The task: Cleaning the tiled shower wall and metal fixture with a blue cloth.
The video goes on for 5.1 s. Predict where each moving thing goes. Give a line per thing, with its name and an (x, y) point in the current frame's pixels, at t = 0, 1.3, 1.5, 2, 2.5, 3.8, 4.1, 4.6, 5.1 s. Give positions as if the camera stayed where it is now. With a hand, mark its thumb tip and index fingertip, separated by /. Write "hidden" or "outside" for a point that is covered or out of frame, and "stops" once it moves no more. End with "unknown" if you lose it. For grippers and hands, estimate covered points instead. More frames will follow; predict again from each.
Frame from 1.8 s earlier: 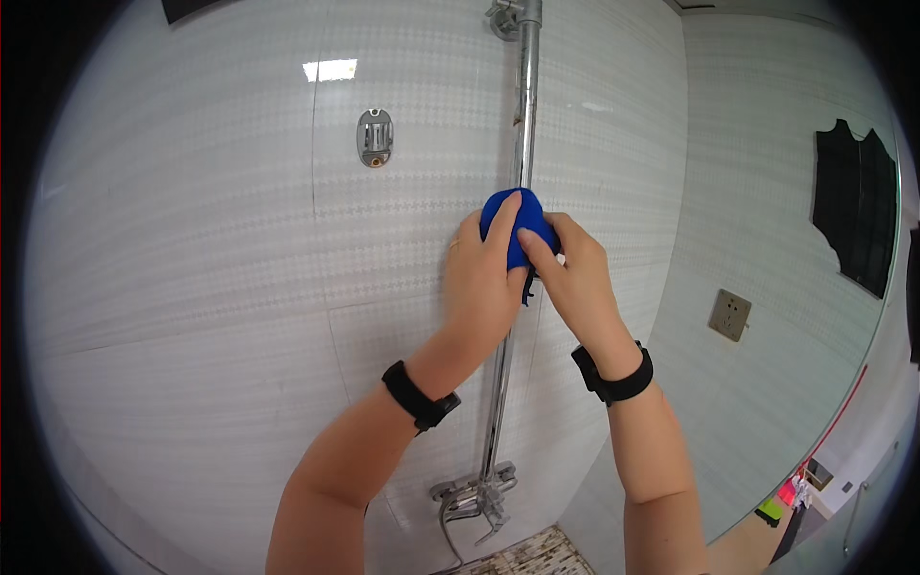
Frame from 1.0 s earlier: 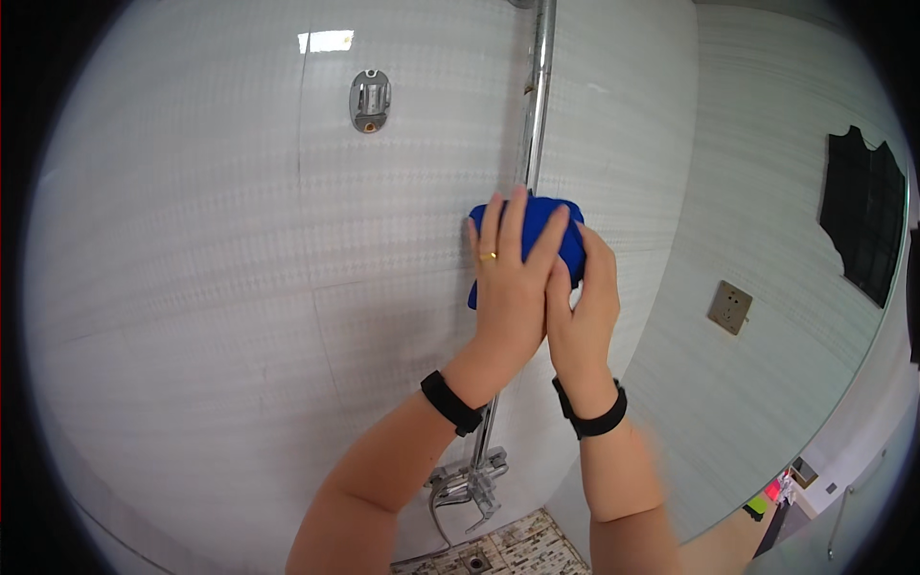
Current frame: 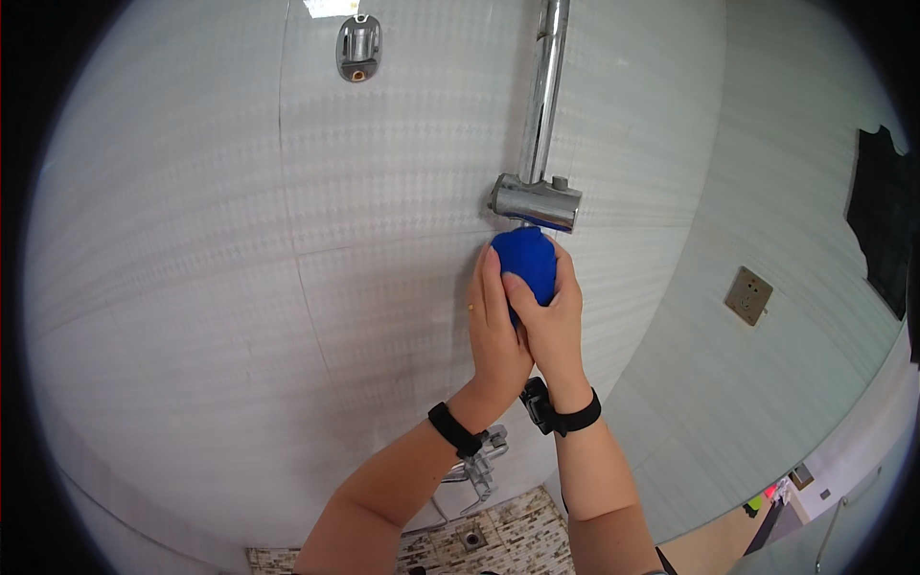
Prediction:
blue cleaning cloth: (523, 264) (509, 330) (508, 352) (488, 427) (481, 451) (438, 333) (445, 339) (439, 222) (438, 331)
left hand: (534, 298)/(494, 251) (504, 350)/(480, 308) (505, 365)/(482, 325) (482, 436)/(472, 407) (478, 463)/(467, 438) (466, 362)/(474, 324) (456, 363)/(480, 343) (467, 245)/(494, 218) (459, 360)/(481, 339)
right hand: (514, 276)/(535, 240) (519, 342)/(529, 297) (516, 361)/(530, 319) (495, 436)/(505, 407) (493, 465)/(500, 439) (461, 401)/(467, 363) (465, 393)/(479, 354) (486, 375)/(475, 357) (477, 397)/(465, 389)

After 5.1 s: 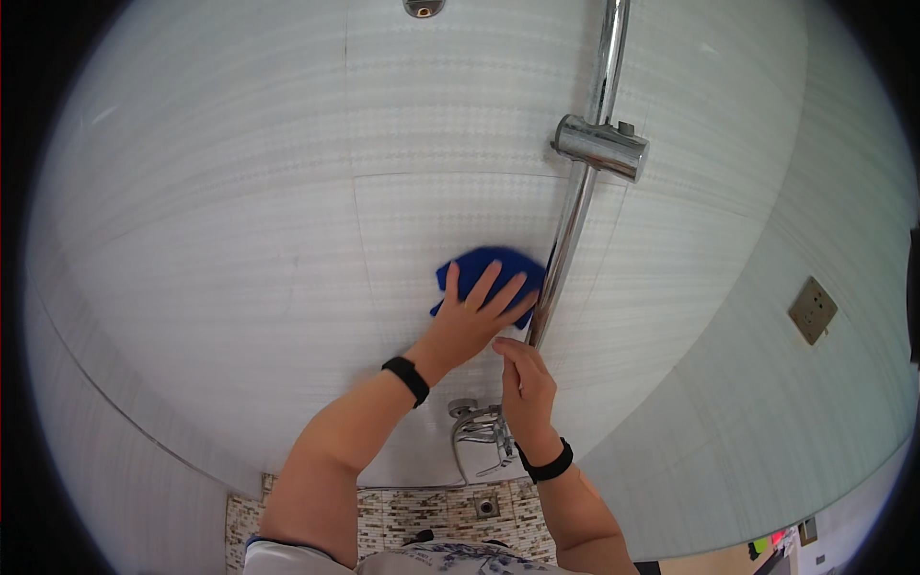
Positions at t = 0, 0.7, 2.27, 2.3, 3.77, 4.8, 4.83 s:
blue cleaning cloth: (490, 283) (425, 140) (369, 245) (371, 259) (316, 315) (277, 290) (280, 300)
left hand: (506, 317)/(532, 298) (446, 171)/(499, 144) (400, 271)/(409, 237) (400, 280)/(408, 247) (352, 321)/(338, 298) (319, 295)/(294, 270) (322, 301)/(297, 277)
right hand: (516, 357)/(504, 346) (522, 348)/(509, 334) (430, 281)/(412, 248) (432, 290)/(412, 259) (365, 337)/(347, 318) (346, 282)/(337, 269) (347, 282)/(338, 269)

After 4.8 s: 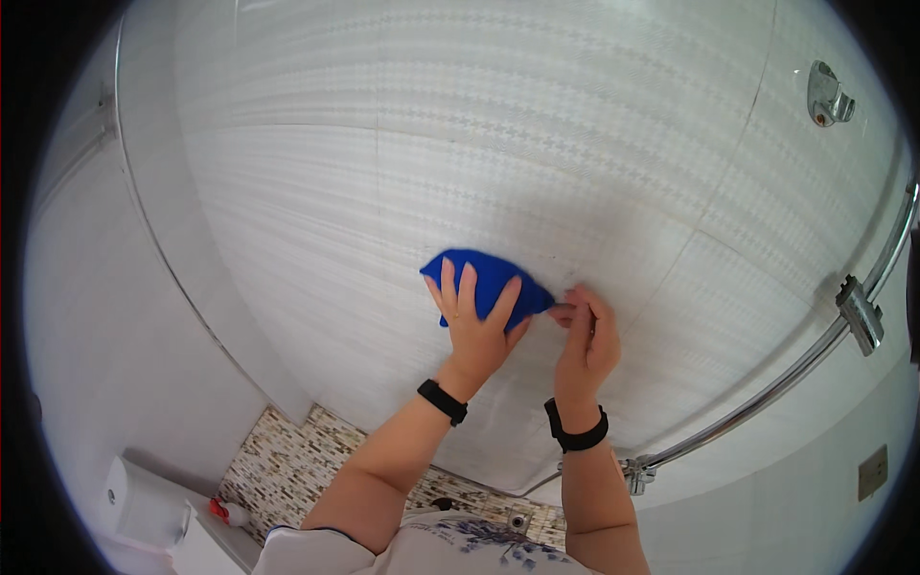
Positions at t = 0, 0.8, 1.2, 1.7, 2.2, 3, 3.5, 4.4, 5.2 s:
blue cleaning cloth: (484, 287) (470, 183) (454, 275) (426, 145) (413, 298) (436, 274) (483, 288) (543, 281) (540, 357)
left hand: (531, 307)/(524, 275) (527, 212)/(507, 163) (504, 300)/(490, 267) (484, 163)/(456, 115) (459, 316)/(436, 290) (456, 303)/(466, 277) (505, 316)/(529, 308) (553, 314)/(585, 306) (542, 381)/(575, 382)
right hand: (587, 308)/(581, 289) (540, 299)/(536, 282) (544, 299)/(538, 283) (544, 301)/(538, 287) (504, 345)/(499, 336) (504, 367)/(499, 359) (531, 360)/(539, 335) (582, 341)/(599, 308) (566, 400)/(584, 381)

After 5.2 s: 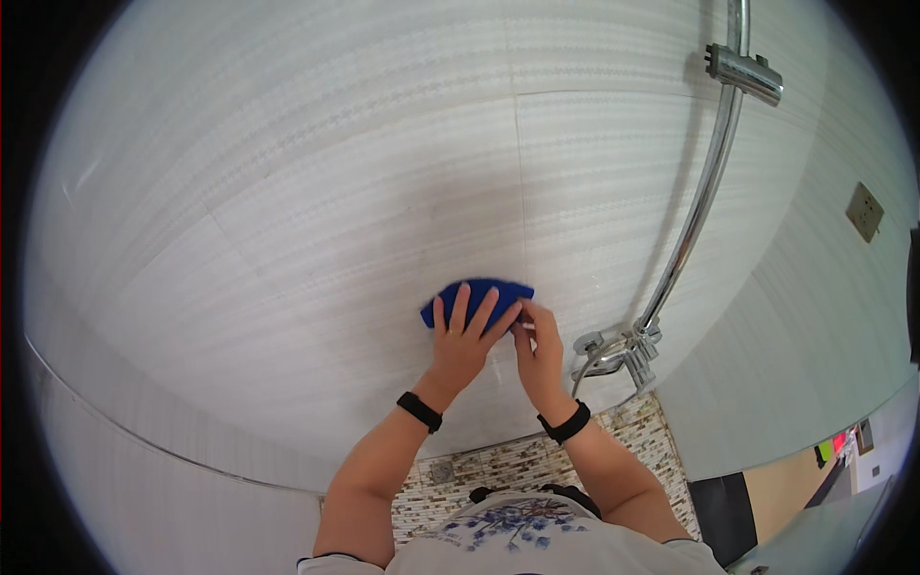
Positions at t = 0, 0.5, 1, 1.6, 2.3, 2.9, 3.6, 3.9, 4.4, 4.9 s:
blue cleaning cloth: (476, 305) (511, 226) (537, 299) (568, 202) (573, 294) (620, 215) (596, 314) (574, 305) (559, 310) (541, 343)
left hand: (495, 324)/(522, 306) (538, 253)/(561, 225) (548, 320)/(576, 304) (586, 231)/(612, 201) (579, 311)/(611, 292) (636, 247)/(663, 217) (598, 339)/(621, 324) (581, 329)/(609, 311) (564, 328)/(581, 313) (552, 359)/(571, 343)
right hand: (525, 325)/(528, 299) (560, 260)/(567, 221) (571, 325)/(580, 298) (616, 244)/(622, 206) (608, 323)/(613, 293) (640, 277)/(662, 234) (609, 348)/(623, 321) (612, 331)/(614, 302) (609, 318)/(598, 301) (583, 340)/(578, 334)

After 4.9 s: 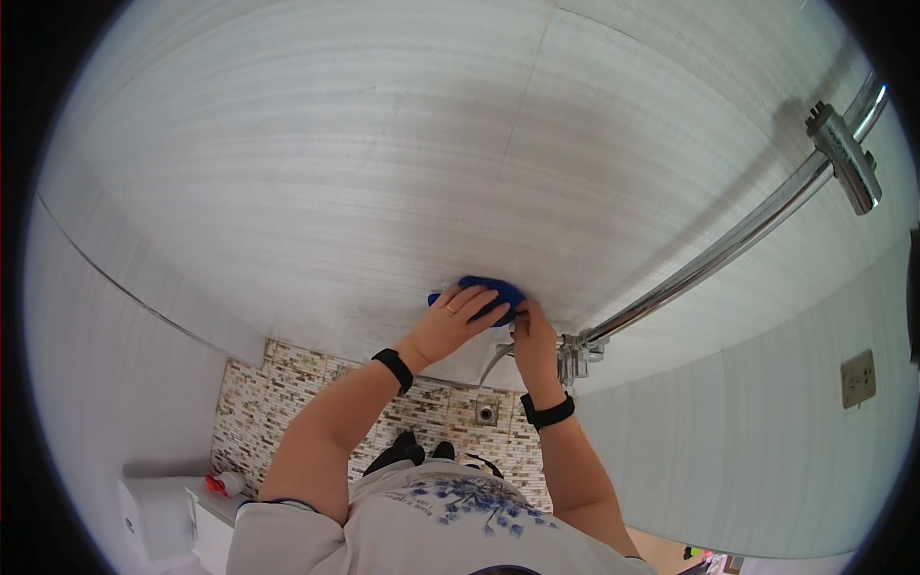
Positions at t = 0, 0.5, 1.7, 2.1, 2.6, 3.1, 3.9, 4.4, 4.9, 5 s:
blue cleaning cloth: (482, 299) (479, 240) (407, 215) (395, 286) (373, 234) (354, 251) (326, 197) (333, 267) (293, 196) (282, 172)
left hand: (483, 320)/(510, 314) (480, 285)/(481, 235) (449, 233)/(423, 198) (425, 290)/(397, 271) (413, 244)/(380, 214) (394, 255)/(363, 234) (361, 210)/(336, 178) (366, 270)/(336, 254) (326, 202)/(297, 174) (315, 182)/(289, 152)
right hand: (524, 317)/(522, 309) (530, 278)/(529, 243) (477, 261)/(462, 216) (448, 309)/(426, 281) (440, 265)/(419, 230) (414, 277)/(391, 249) (394, 237)/(372, 201) (384, 286)/(362, 264) (362, 233)/(338, 197) (353, 215)/(328, 177)

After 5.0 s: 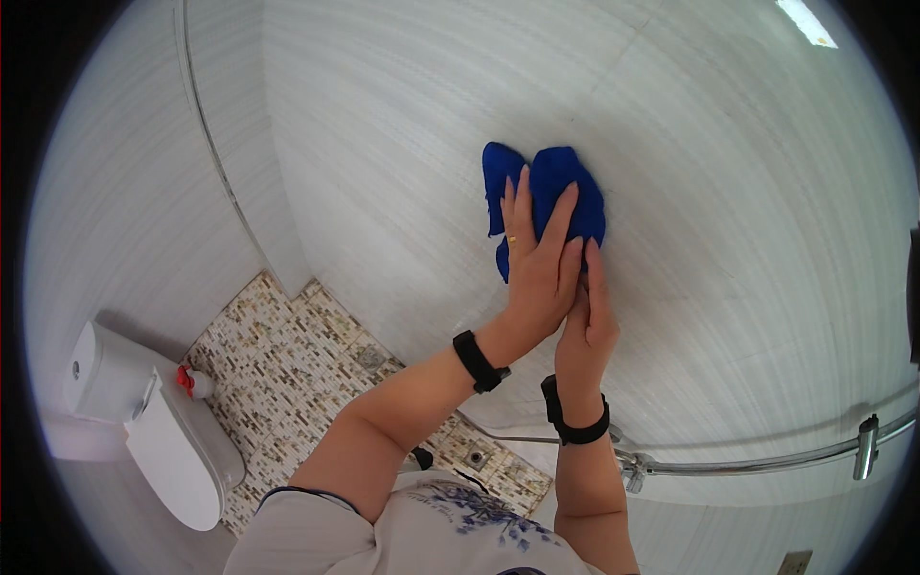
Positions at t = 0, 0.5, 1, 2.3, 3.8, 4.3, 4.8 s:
blue cleaning cloth: (546, 201) (459, 287) (447, 316) (493, 340) (576, 375) (555, 393) (574, 404)
left hand: (578, 242)/(574, 194) (483, 303)/(456, 278) (454, 320)/(435, 302) (486, 349)/(477, 330) (554, 385)/(560, 367) (539, 403)/(546, 387) (545, 409)/(561, 395)
right hand: (587, 294)/(592, 247) (498, 335)/(490, 305) (470, 345)/(466, 320) (499, 369)/(514, 349) (570, 392)/(602, 393) (551, 408)/(572, 408) (568, 416)/(595, 415)

